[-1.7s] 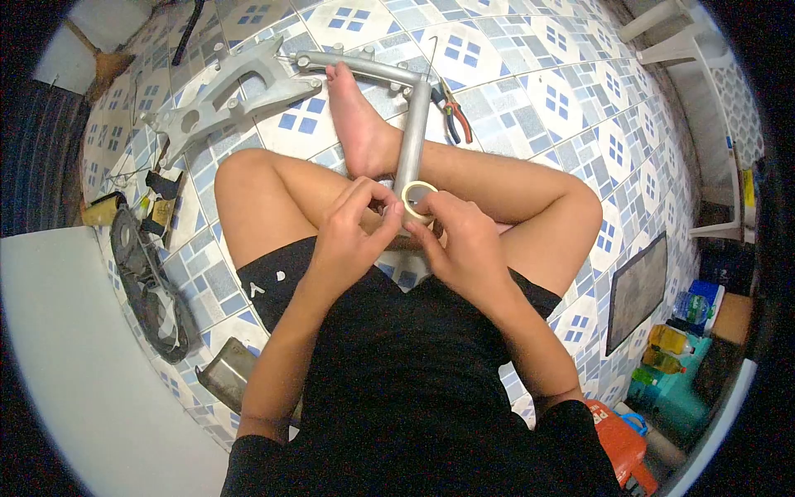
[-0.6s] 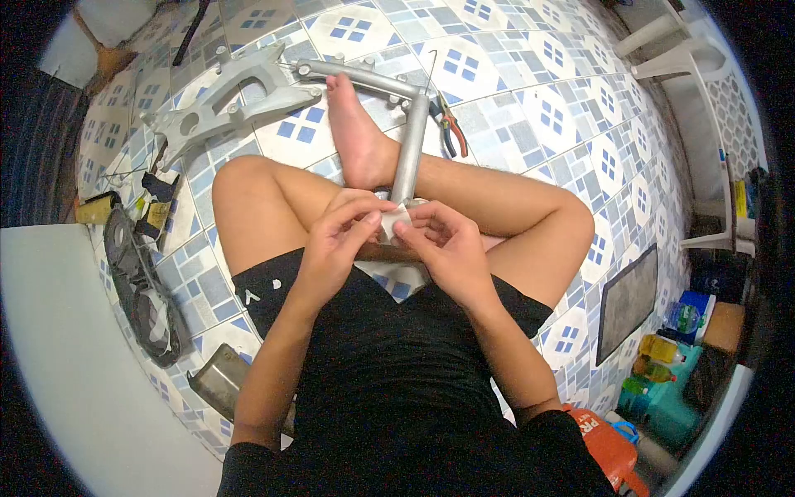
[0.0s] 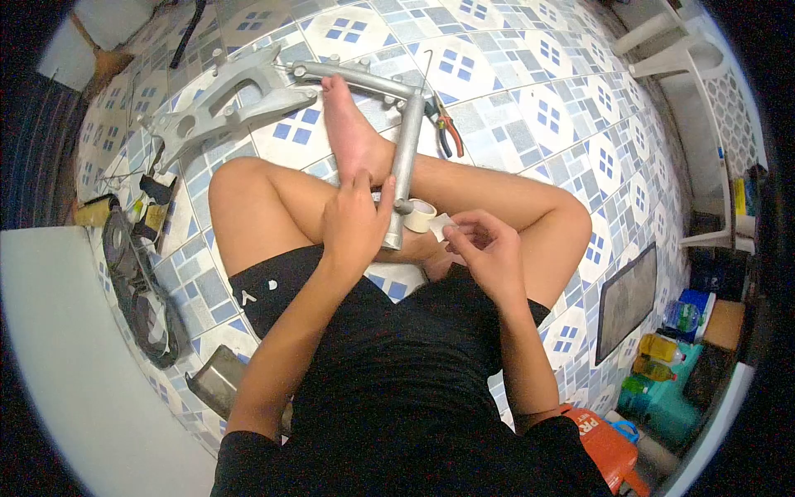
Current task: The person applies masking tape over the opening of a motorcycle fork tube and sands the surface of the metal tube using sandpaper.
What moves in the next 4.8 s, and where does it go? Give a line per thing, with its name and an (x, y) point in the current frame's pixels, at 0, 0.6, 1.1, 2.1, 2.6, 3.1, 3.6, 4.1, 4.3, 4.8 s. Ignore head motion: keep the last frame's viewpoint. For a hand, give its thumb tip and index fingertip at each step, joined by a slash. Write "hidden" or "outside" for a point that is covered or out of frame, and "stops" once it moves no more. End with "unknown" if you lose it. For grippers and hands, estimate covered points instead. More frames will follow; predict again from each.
silver fork tube with wire hook: (405, 162) (403, 160) (397, 168) (389, 184) (389, 186) (390, 189) (389, 191) (388, 190) (388, 191) (392, 201)
torn piece of masking tape: (441, 227) (449, 215) (453, 224) (481, 302) (461, 315) (458, 314) (455, 313) (455, 262) (452, 311) (470, 326)
left hand: (388, 185)/(368, 190) (421, 158)/(392, 148) (394, 105)/(405, 134) (379, 130)/(357, 109) (378, 134)/(333, 106) (377, 141)/(336, 114) (378, 139)/(375, 121) (378, 148)/(333, 117) (375, 148)/(336, 116) (381, 148)/(396, 155)
right hand: (448, 230)/(450, 227) (457, 217)/(458, 213) (491, 204)/(492, 197) (515, 310)/(533, 283) (499, 291)/(520, 275) (494, 292)/(507, 263) (488, 293)/(505, 257) (520, 287)/(531, 204) (476, 317)/(486, 239) (473, 332)/(492, 237)

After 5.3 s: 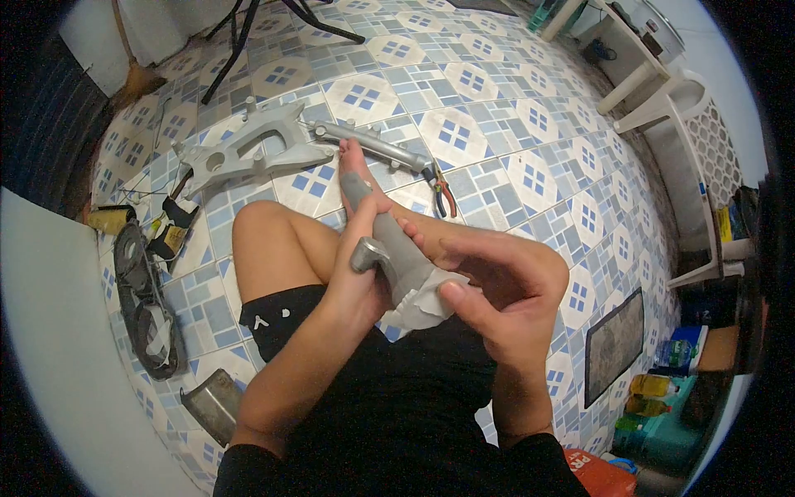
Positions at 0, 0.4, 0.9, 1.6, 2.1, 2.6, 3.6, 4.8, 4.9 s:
silver fork tube with wire hook: (388, 241) (377, 237) (378, 237) (385, 241) (382, 243) (378, 242) (306, 269) (259, 290) (280, 299)
torn piece of masking tape: (435, 292) (423, 288) (415, 286) (430, 292) (429, 292) (420, 289) (434, 278) (330, 244) (355, 252)
left hand: (384, 197)/(395, 208) (368, 194)/(387, 213) (369, 196)/(388, 214) (376, 202)/(392, 217) (371, 201)/(392, 220) (366, 199)/(387, 220) (275, 253)/(281, 239) (253, 302)/(240, 290) (223, 277)/(212, 263)
right hand: (439, 295)/(451, 233) (442, 290)/(445, 239) (436, 297)/(435, 241) (407, 300)/(426, 243) (400, 311)/(419, 246) (419, 312)/(421, 258) (393, 316)/(393, 255) (352, 272)/(350, 244) (352, 272)/(352, 243)

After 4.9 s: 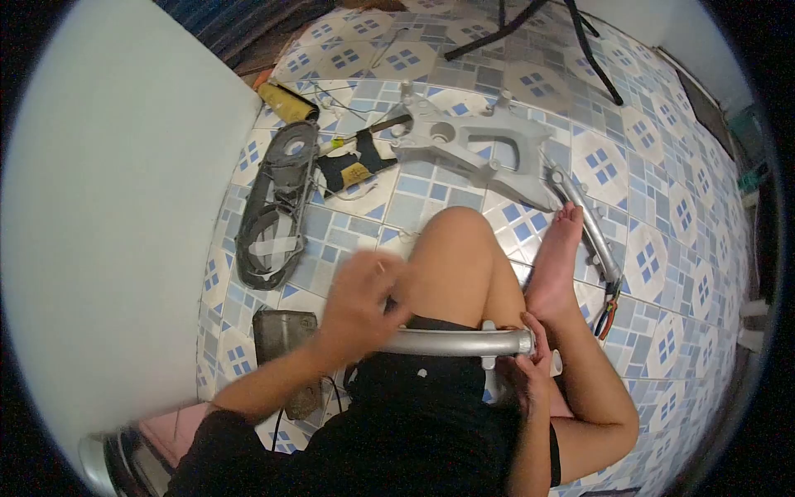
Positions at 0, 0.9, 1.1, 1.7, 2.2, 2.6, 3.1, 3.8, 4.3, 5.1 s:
silver fork tube with wire hook: (445, 343) (479, 345) (467, 348) (482, 361) (465, 357) (453, 354) (452, 353) (457, 350) (459, 347) (461, 344)
torn piece of masking tape: (532, 342) (541, 345) (540, 347) (527, 376) (508, 370) (494, 370) (494, 370) (498, 367) (496, 365) hidden
folded dark sandpaper: (612, 288) (612, 288) (616, 287) (560, 360) (535, 357) (515, 344) (516, 349) (512, 345) (512, 346) (492, 349)
left hand: (410, 291)/(409, 273) (458, 254)/(464, 234) (499, 371)/(515, 327) (500, 382)/(519, 352) (486, 383)/(502, 350) (469, 383)/(489, 348) (469, 383)/(489, 348) (476, 381)/(494, 344) (480, 379)/(495, 347) (486, 376)/(496, 348)
right hand: (516, 357)/(526, 318) (608, 307)/(614, 303) (614, 296)/(620, 293) (561, 371)/(570, 356) (535, 367)/(535, 349) (511, 367)/(529, 344) (512, 368)/(525, 346) (515, 353)/(522, 339) (516, 353)/(524, 341) (507, 356)/(512, 345)

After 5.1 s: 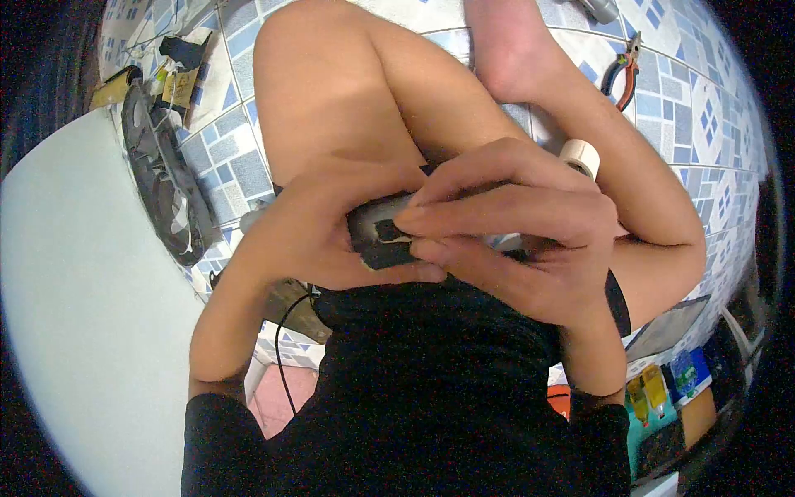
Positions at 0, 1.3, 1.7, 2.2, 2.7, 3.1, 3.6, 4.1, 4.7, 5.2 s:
silver fork tube with wire hook: (366, 226) (329, 239) (320, 274) (356, 307) (368, 328) (327, 284) (334, 222) (342, 251) (341, 237) (324, 231)
torn piece of masking tape: hidden hidden hidden hidden hidden hidden (437, 150) (430, 232) (424, 219) (391, 224)
folded dark sandpaper: (389, 246) hidden hidden hidden hidden hidden hidden hidden hidden (493, 130)
left hand: (433, 274)/(434, 208) (439, 254)/(447, 214) (248, 306)/(237, 285) (225, 423)/(199, 412) (227, 379)/(213, 362) (271, 310)/(234, 277) (374, 236)/(331, 192) (378, 261)/(349, 231) (366, 252)/(343, 223) (342, 237)/(329, 199)
right hand: (448, 236)/(442, 214) (443, 297)/(428, 179) (466, 254)/(413, 192) (622, 135)/(632, 91) (662, 211)/(680, 182) (430, 231)/(401, 198) (575, 146)/(575, 107) (522, 118)/(509, 98) (530, 108)/(527, 100) (504, 145)/(512, 116)

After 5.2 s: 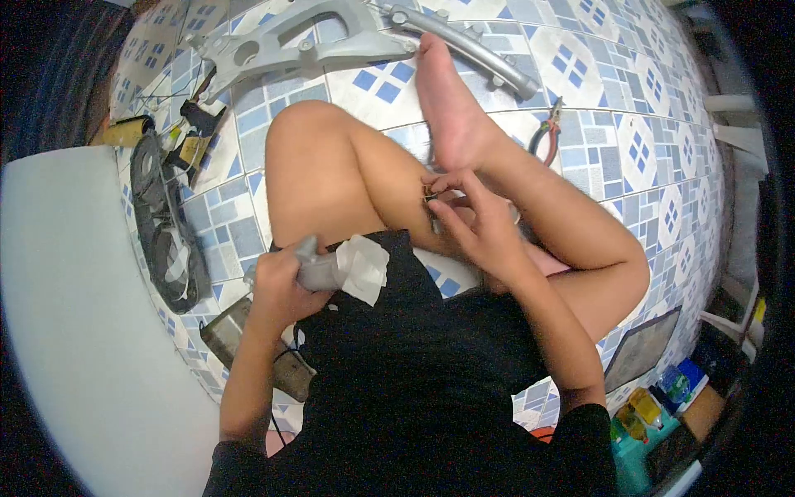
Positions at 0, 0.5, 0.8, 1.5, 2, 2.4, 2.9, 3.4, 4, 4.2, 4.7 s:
silver fork tube with wire hook: (316, 272) (314, 263) (318, 265) (328, 264) (329, 263) (325, 260) (328, 261) (329, 262) (328, 264) (323, 260) (323, 261)
torn piece of masking tape: (364, 267) (371, 256) (379, 260) (398, 272) (401, 274) (394, 262) (399, 269) (401, 270) (397, 274) (388, 256) (387, 257)
folded dark sandpaper: (431, 195) (431, 200) (385, 203) (383, 234) (380, 236) (372, 227) (343, 228) (346, 236) (344, 238) (390, 197) (359, 201)
left hand: (328, 279)/(321, 247) (326, 276)/(317, 234) (332, 278)/(321, 231) (331, 279)/(337, 230) (331, 281)/(340, 235) (333, 277)/(339, 240) (337, 278)/(347, 239) (336, 278)/(333, 250) (335, 277)/(334, 249) stops
right hand: (439, 205)/(443, 184) (425, 207)/(427, 190) (391, 225)/(381, 182) (389, 260)/(384, 220) (392, 250)/(385, 224) (382, 229)/(376, 212) (379, 230)/(369, 212) (370, 232)/(366, 218) (368, 229)/(366, 214) (378, 204)/(381, 196) (374, 209)/(375, 197)

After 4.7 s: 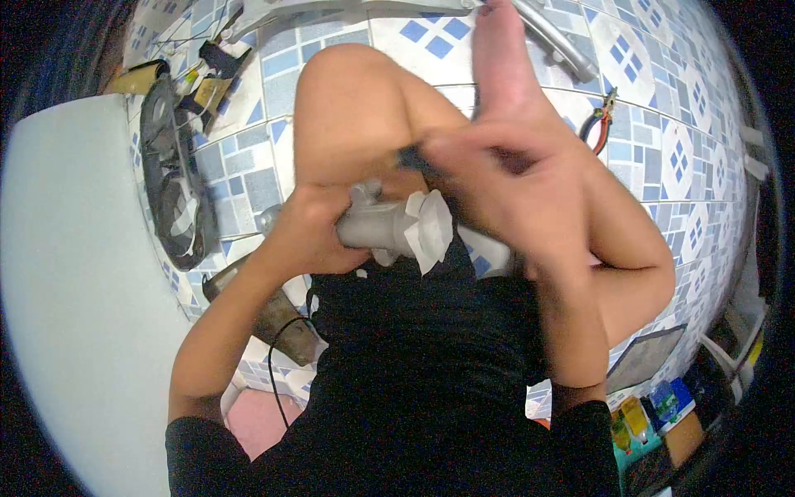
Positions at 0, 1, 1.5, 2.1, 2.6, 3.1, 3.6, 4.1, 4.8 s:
torn piece of masking tape: (430, 229) (429, 237) (425, 251) (422, 241) (433, 240) (434, 253) (439, 206) (436, 219) (429, 209)
folded dark sandpaper: (417, 160) (446, 188) (401, 198) (429, 182) (430, 221) (401, 238) (372, 276) (443, 242) (469, 233)
left hand: (364, 247)/(371, 206) (363, 244)/(365, 198) (363, 249)/(372, 202) (356, 249)/(359, 209) (365, 250)/(374, 208) (368, 246)/(371, 215) (369, 248)/(370, 210) (366, 254)/(366, 212) (376, 234)/(361, 205)
right hand: (437, 172)/(437, 158) (436, 184)/(442, 179) (427, 197)/(433, 186) (446, 191)/(451, 181) (437, 234)/(431, 220) (434, 226)/(429, 216) (439, 260)/(428, 260) (449, 250)/(446, 252) (466, 248)/(489, 208)

